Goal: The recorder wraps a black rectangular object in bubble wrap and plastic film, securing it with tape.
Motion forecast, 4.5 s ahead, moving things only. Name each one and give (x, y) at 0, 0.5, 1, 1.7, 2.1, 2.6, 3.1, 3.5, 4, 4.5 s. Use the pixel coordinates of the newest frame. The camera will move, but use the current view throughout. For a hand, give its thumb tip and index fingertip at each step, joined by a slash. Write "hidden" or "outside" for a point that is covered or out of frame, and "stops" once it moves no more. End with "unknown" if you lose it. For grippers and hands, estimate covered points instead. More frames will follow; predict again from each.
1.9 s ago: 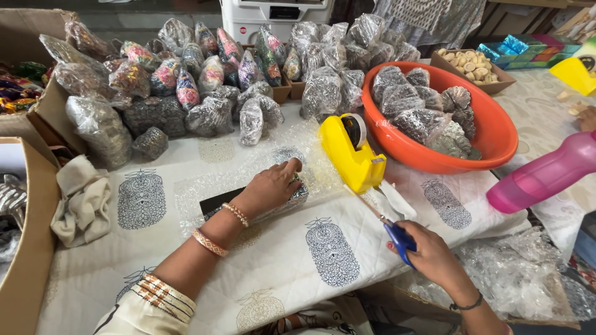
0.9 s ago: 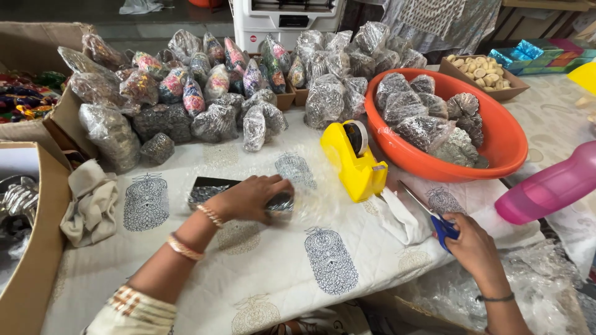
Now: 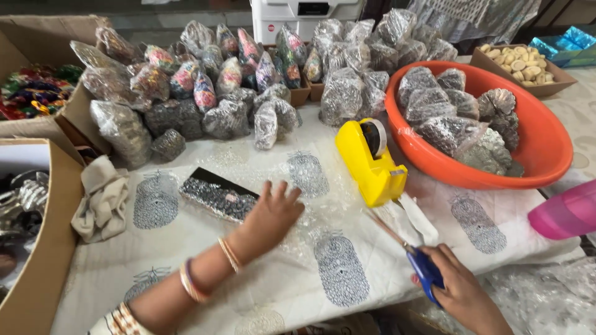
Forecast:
blue-handled scissors: (413, 252) (401, 254) (402, 250) (378, 248) (377, 243) (369, 236) (358, 230) (352, 225) (343, 220) (336, 216)
left hand: (291, 222)/(298, 210) (311, 246)/(299, 223) (302, 242)/(318, 221) (303, 244)/(321, 222) (305, 244)/(322, 221) (307, 245)/(321, 221) stops
right hand: (418, 278)/(420, 247) (411, 284)/(411, 251) (404, 276)/(410, 252) (395, 264)/(390, 260) (398, 256)/(388, 256) (389, 248)/(374, 241) (376, 248)/(370, 243) (370, 237)/(364, 235) (361, 232)/(353, 230) (353, 226)/(346, 223)

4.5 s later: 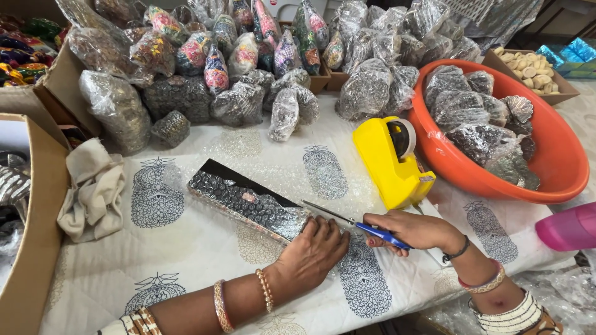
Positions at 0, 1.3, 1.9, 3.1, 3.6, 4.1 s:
blue-handled scissors: (359, 224) (337, 214) (329, 206) (319, 196) (313, 190) (321, 189)
right hand: (378, 237)/(368, 233) (345, 233)/(358, 224) (345, 219)/(348, 214) (336, 208)/(336, 200) (318, 210)/(335, 199) (325, 208)/(341, 197)

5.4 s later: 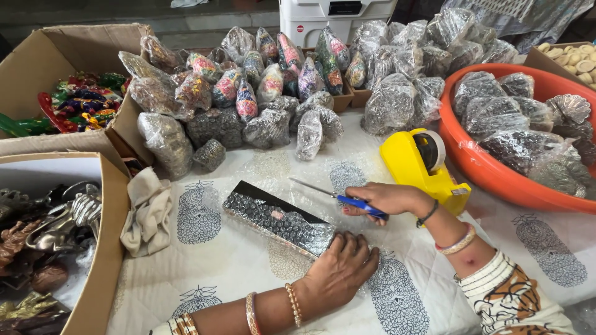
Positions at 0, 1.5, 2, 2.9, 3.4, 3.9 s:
blue-handled scissors: (339, 197) (320, 196) (312, 192) (321, 192) (312, 187) (305, 182)
right hand: (352, 204)/(352, 210) (328, 213)/(341, 206) (315, 209)/(333, 202) (337, 202)/(340, 201) (324, 197)/(332, 196) (312, 194)/(326, 191)

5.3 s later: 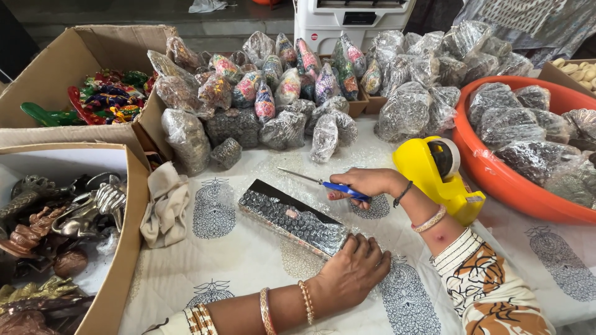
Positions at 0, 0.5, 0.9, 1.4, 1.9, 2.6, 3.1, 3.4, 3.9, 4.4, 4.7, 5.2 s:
blue-handled scissors: (325, 184) (316, 182) (311, 180) (305, 176) (304, 175) (315, 177) (304, 177) (305, 174) (343, 161) (372, 206) stops
right hand: (335, 187)/(339, 197) (329, 188)/(332, 193) (324, 185)/(328, 190) (320, 180)/(322, 185) (319, 181)/(317, 182) (323, 190)/(329, 188) (313, 187)/(317, 178) (314, 186)/(319, 177) (349, 184)/(360, 167) (403, 224)/(382, 198) (386, 198)/(383, 191) (357, 181)/(357, 172)

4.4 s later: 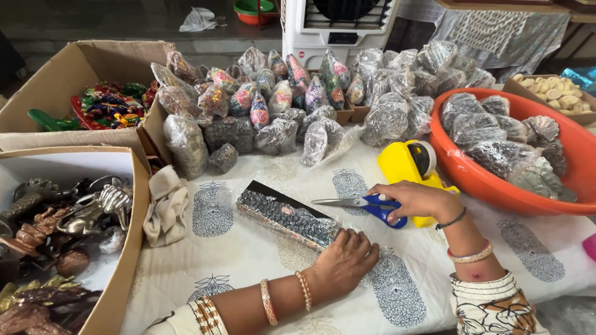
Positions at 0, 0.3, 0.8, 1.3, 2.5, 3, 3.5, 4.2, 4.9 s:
blue-handled scissors: (361, 203) (363, 205) (363, 205) (363, 205) (363, 205) (363, 205) (363, 206) (432, 244) (514, 252)
black rectangular box: (288, 216) (290, 217) (290, 216) (302, 209) (301, 204) (303, 203) (302, 204) (300, 204) (306, 207)
clear bubble wrap sheet: (292, 215) (293, 216) (293, 215) (300, 210) (300, 205) (302, 205) (300, 207) (298, 207) (304, 211)
bubble wrap offcut strip: (303, 175) (303, 175) (310, 173) (370, 137) (523, 239) (486, 221) (479, 214) stops
left hand: (360, 268)/(376, 244) (360, 269)/(375, 243) (362, 267)/(376, 242) (364, 268)/(377, 243) (350, 258)/(377, 242) (354, 256)/(375, 238) (355, 262)/(374, 241) (359, 258)/(375, 239) (370, 265)/(386, 244)
right hand: (390, 218)/(370, 195) (374, 195)/(371, 189) (347, 181)/(347, 173) (412, 121)/(415, 122) (540, 249)/(553, 247) (457, 217)/(456, 204) (393, 208)/(396, 198) (448, 269)/(455, 242) (468, 250)/(483, 234)

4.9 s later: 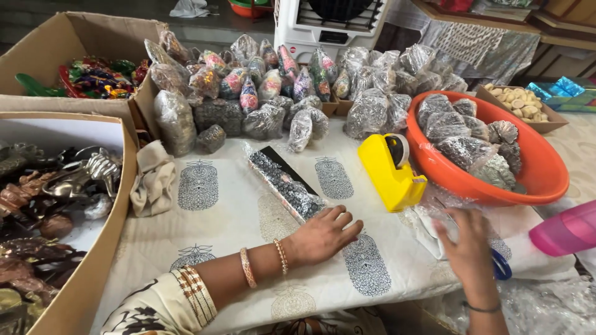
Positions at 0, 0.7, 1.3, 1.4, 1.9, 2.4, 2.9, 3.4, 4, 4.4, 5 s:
clear bubble wrap sheet: (285, 187) (292, 194) (291, 207) (293, 207) (284, 204) (286, 188) (293, 184) (297, 189) (301, 187) (301, 191) (302, 186)
left hand: (343, 239)/(359, 219) (270, 209)/(288, 166) (272, 177)/(268, 175) (266, 179)/(262, 174) (270, 170)/(262, 167) (267, 158)/(259, 154) (285, 178)/(282, 174) (280, 196)/(282, 186) (260, 213)/(286, 178) (252, 215)/(282, 173) (257, 213)/(282, 185)
right hand: (430, 228)/(444, 214) (319, 209)/(309, 167) (355, 206)/(360, 205) (353, 193)/(363, 197) (315, 202)/(311, 163) (329, 200)/(319, 166) (326, 202)/(317, 164) (316, 203)/(308, 167) (341, 196)/(338, 173) (343, 191)/(334, 151) (338, 196)/(327, 152)

